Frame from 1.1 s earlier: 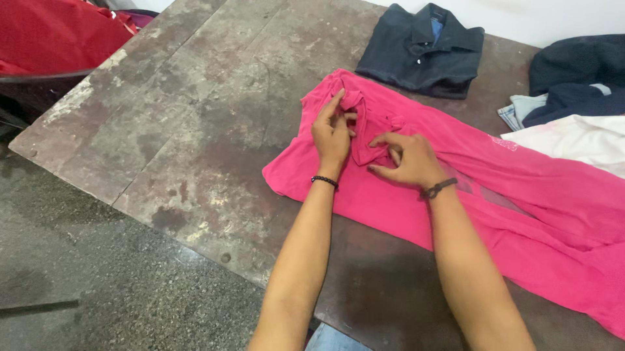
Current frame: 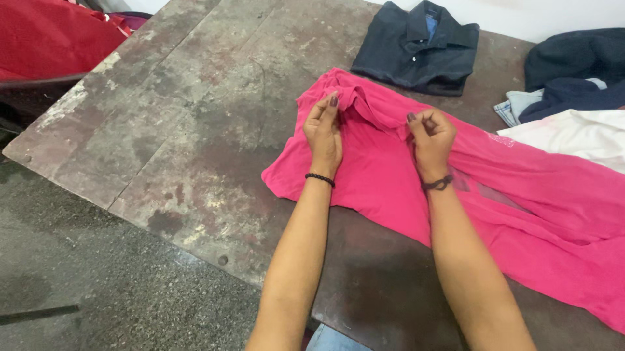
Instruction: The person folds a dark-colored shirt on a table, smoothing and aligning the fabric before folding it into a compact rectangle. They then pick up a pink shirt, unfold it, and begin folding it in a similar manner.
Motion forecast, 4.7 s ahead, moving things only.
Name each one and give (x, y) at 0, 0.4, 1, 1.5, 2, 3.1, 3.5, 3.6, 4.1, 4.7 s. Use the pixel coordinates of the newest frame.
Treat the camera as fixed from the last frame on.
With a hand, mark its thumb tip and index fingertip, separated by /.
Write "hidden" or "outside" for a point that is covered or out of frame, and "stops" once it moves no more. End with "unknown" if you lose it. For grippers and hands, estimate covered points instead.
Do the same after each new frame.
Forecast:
pink T-shirt: (464, 185) (467, 185) (473, 188) (456, 184) (458, 184) (445, 182) (439, 182) (439, 184) (439, 184) (445, 185)
left hand: (333, 105)/(333, 96) (337, 106)/(334, 103) (345, 120)/(340, 113) (374, 137)/(355, 108) (415, 135)/(392, 96) (551, 280)/(582, 255) outside (624, 329)/(620, 313) outside outside
right hand: (411, 117)/(413, 125) (407, 123)/(414, 119) (413, 138)/(415, 132) (374, 169)/(380, 131) (526, 235)/(528, 212) outside outside outside outside outside

